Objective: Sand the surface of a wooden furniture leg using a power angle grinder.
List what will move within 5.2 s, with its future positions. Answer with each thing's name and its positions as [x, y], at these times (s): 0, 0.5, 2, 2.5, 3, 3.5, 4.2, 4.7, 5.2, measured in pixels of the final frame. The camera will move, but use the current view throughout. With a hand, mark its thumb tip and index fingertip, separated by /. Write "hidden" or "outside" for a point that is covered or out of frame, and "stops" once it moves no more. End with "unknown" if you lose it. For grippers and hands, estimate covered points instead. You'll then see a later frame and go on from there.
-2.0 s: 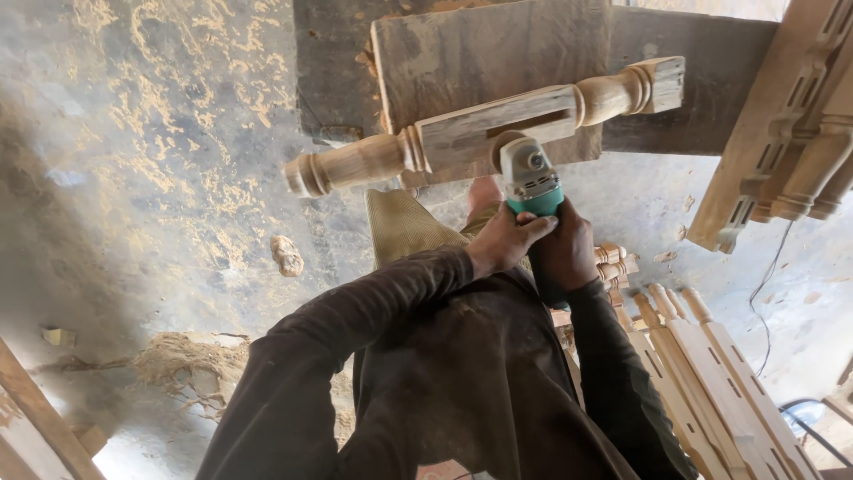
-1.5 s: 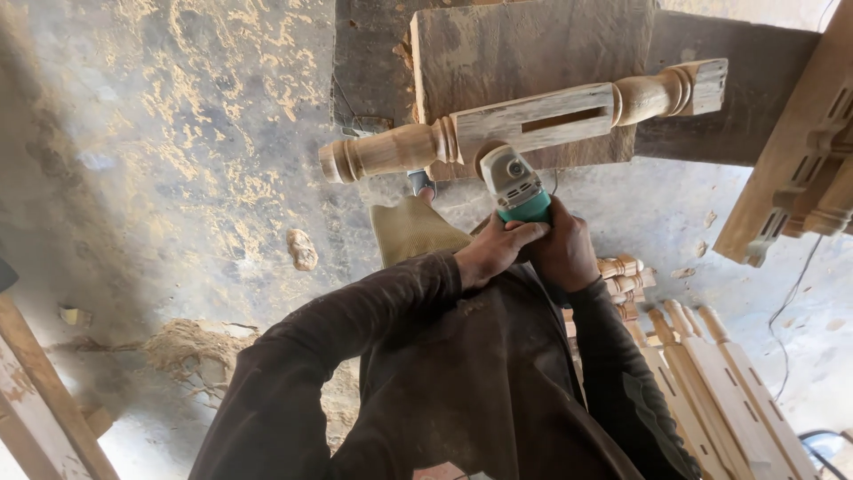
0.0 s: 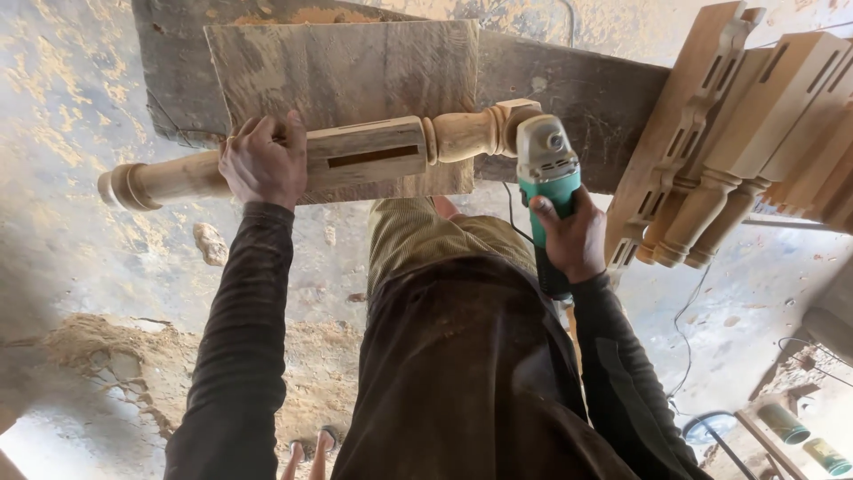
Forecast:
teal angle grinder: [552, 197] [560, 182] [564, 185] [557, 180] [567, 194] [561, 227] [428, 236] [360, 246] [321, 248]
turned wooden furniture leg: [327, 156] [327, 158] [330, 158] [328, 157] [331, 155] [330, 153] [279, 168] stops
left hand: [290, 113]/[280, 147] [289, 116]/[284, 144] [284, 110]/[280, 139] [284, 110]/[277, 140] [284, 108]/[278, 138] [301, 120]/[291, 138] [430, 250]/[432, 238] [369, 259]/[375, 238] [328, 260]/[336, 231]
right hand: [531, 199]/[548, 183] [546, 180]/[556, 178] [548, 186]/[559, 185] [542, 178]/[556, 179] [554, 192]/[563, 194] [543, 227]/[562, 221] [415, 237]/[428, 231] [339, 253]/[359, 241] [301, 261]/[324, 241]

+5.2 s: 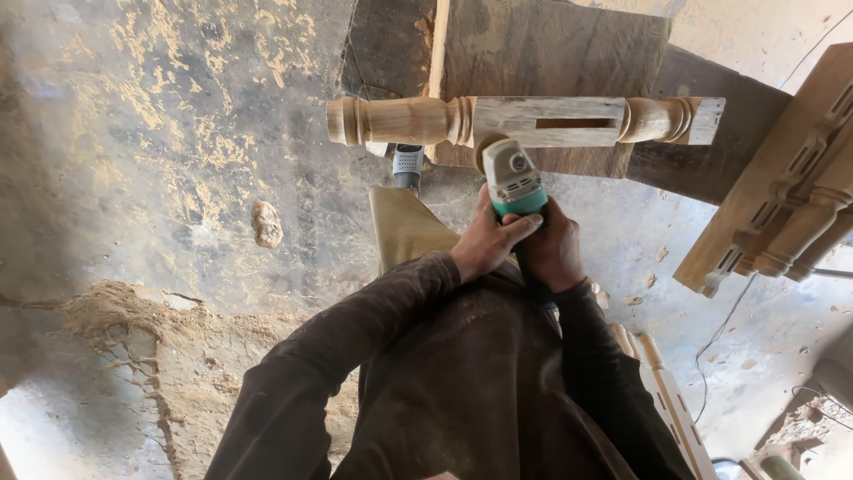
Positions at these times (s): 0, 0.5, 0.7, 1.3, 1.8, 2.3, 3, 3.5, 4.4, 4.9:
teal angle grinder: [521, 208] [593, 215] [619, 218] [590, 202] [520, 187] [563, 187] [619, 181] [588, 175] [536, 170] [598, 175]
left hand: [537, 217]/[524, 197] [611, 224]/[592, 217] [635, 225]/[605, 221] [607, 211]/[572, 201] [536, 199]/[525, 187] [575, 199]/[559, 196] [635, 190]/[599, 193] [604, 187]/[579, 189] [544, 197]/[557, 179] [602, 198]/[614, 185]
right hand: [506, 216]/[524, 201] [581, 216]/[595, 212] [608, 219]/[615, 215] [584, 202]/[589, 199] [508, 195]/[524, 179] [547, 193]/[562, 182] [612, 181]/[615, 184] [582, 178]/[586, 176] [519, 177]/[537, 165] [590, 180]/[601, 177]

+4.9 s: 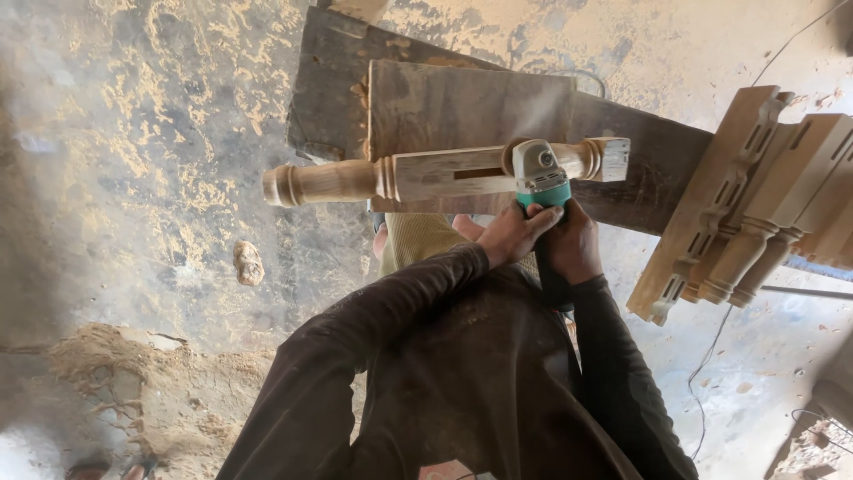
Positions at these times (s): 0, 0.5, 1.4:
teal angle grinder: [545, 203] [657, 216] [694, 226]
turned wooden furniture leg: [449, 173] [478, 158] [499, 174]
left hand: [553, 224]/[564, 211] [505, 191]/[488, 128] [485, 189]/[497, 164]
right hand: [532, 209]/[545, 205] [657, 207]/[644, 217] [694, 219]/[674, 222]

